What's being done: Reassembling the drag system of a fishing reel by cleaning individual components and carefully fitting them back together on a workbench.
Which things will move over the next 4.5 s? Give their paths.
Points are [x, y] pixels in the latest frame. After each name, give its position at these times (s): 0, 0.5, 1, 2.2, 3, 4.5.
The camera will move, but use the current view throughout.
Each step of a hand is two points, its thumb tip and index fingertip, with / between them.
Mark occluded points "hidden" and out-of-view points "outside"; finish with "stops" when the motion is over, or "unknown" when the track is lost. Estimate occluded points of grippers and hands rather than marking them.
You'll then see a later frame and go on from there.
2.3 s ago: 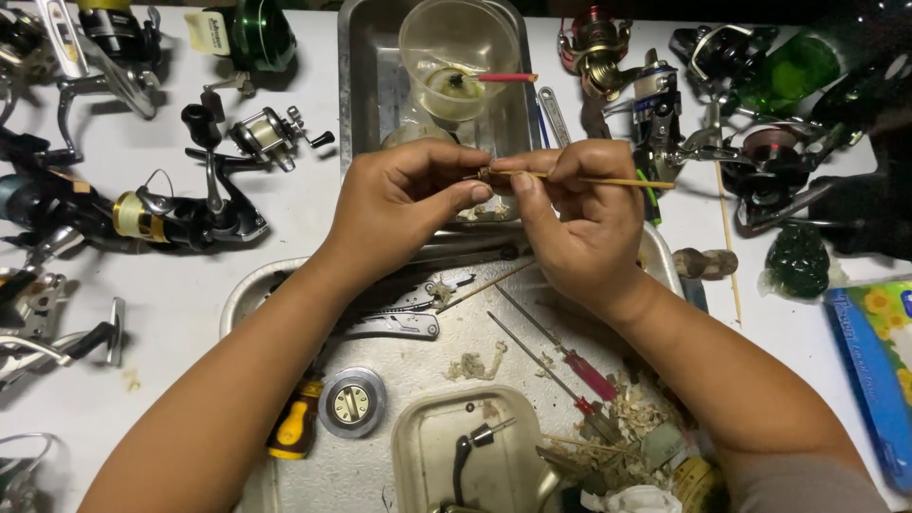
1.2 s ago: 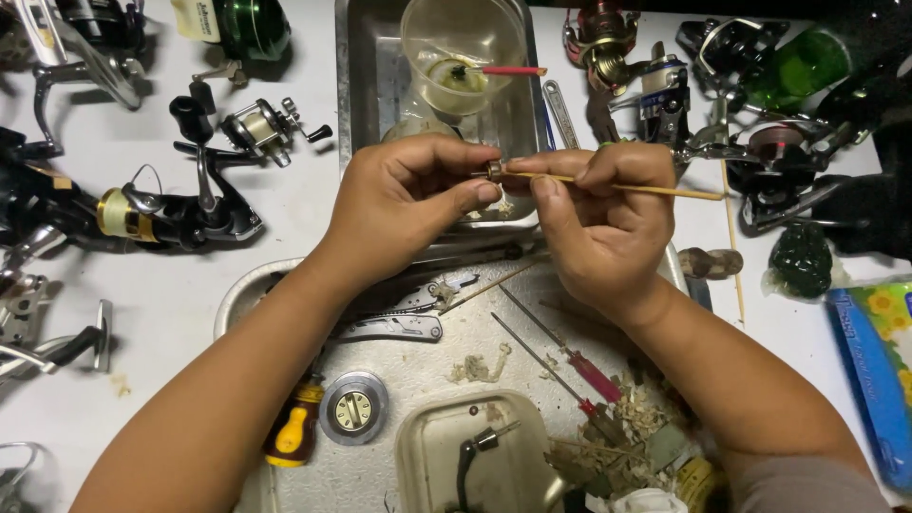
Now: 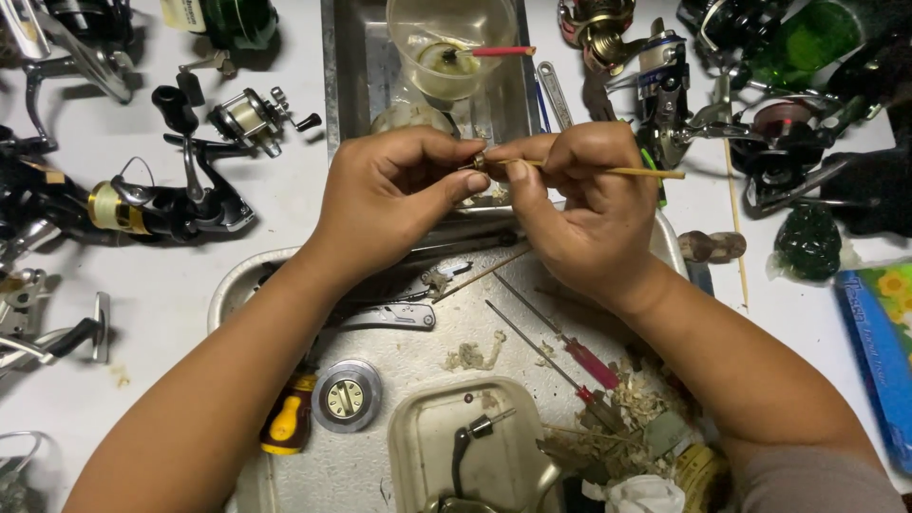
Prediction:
thin wooden skewer: [577, 168] [580, 160] [584, 148] [570, 162] [575, 159] [547, 336]
small brass pinion gear: [479, 161] [481, 162] [479, 153] [479, 163] [476, 154] [459, 154]
left hand: [484, 183]/[480, 156] [483, 183]/[480, 153] [479, 176]/[482, 138] [482, 185]/[482, 150] [482, 180]/[477, 147] [468, 178]/[462, 144]
right hand: [520, 169]/[555, 168] [519, 165]/[554, 163] [529, 154]/[572, 144] [516, 165]/[548, 162] [523, 164]/[561, 157] [556, 360]/[546, 345]

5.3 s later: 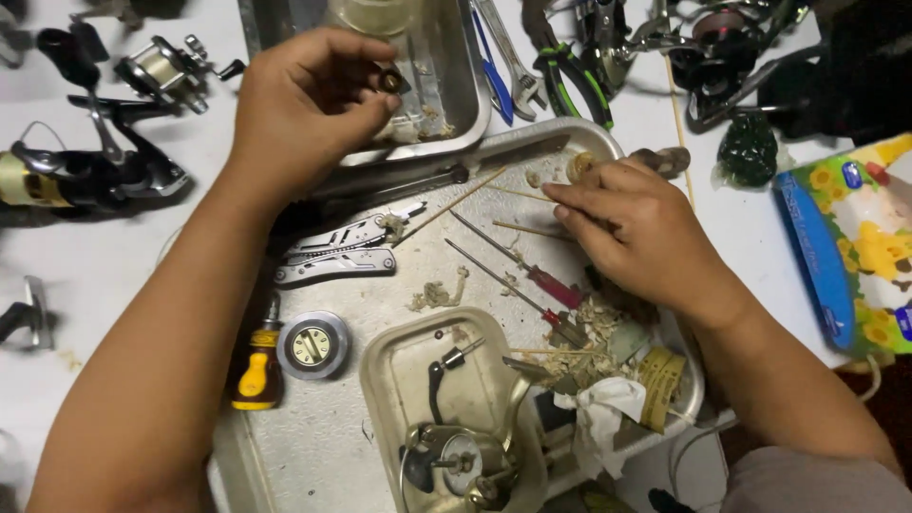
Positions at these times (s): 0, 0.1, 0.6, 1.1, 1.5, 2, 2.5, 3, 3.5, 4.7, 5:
thin wooden skewer: [539, 198] [539, 206] [534, 233] stops
small brass pinion gear: [389, 81] [390, 79] [386, 77] [381, 74] [377, 72] [382, 68] [405, 90] [403, 90] [406, 96] [416, 119] [423, 120]
crumpled white tissue: [601, 418] [601, 418] [601, 418] [636, 364] [500, 165] [451, 100] [448, 114] [486, 139] [465, 139] [464, 125] [462, 131]
right hand: [562, 214]/[545, 186] [566, 219]/[554, 199] [632, 355]/[618, 339] [651, 348]/[664, 352] [484, 101]/[488, 85] [423, 85]/[420, 47] [461, 87]/[431, 51] [490, 62]/[468, 56] [446, 104]/[436, 79] [453, 114]/[439, 104] [449, 123]/[433, 118]

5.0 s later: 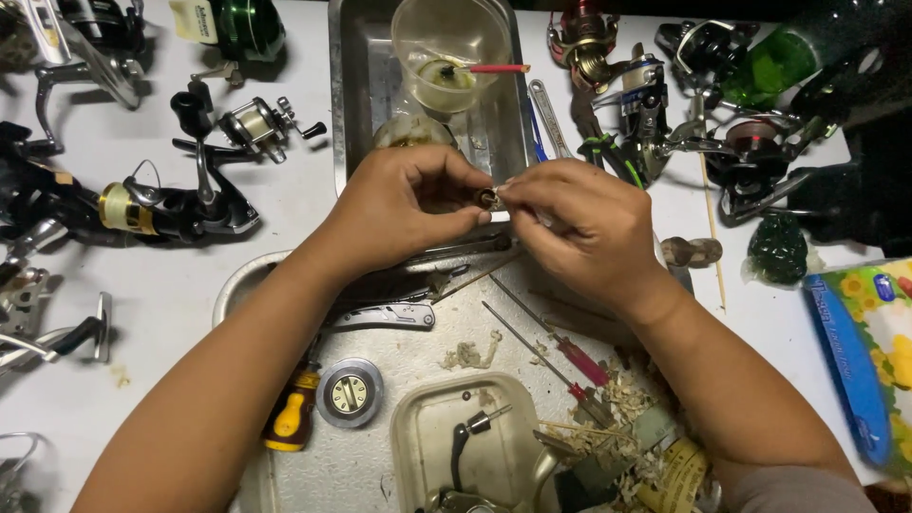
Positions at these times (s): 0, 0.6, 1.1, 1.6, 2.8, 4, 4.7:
small brass pinion gear: [487, 198] [490, 202] [488, 202] [492, 187] stops
crumpled white tissue: [522, 211] [529, 219] [530, 219] [539, 209] [536, 213] [544, 210] [536, 216]
left hand: [483, 218]/[488, 182] [488, 222]/[493, 188] [489, 223]/[493, 189] [491, 203]/[491, 172] [490, 201]/[488, 170] [487, 184]/[492, 160] [488, 193]/[491, 175]
right hand: [511, 204]/[500, 200] [504, 207]/[506, 199] [500, 209]/[497, 203] [503, 195]/[501, 189] [505, 196]/[498, 192] [514, 187]/[505, 181] [504, 192]/[510, 183]

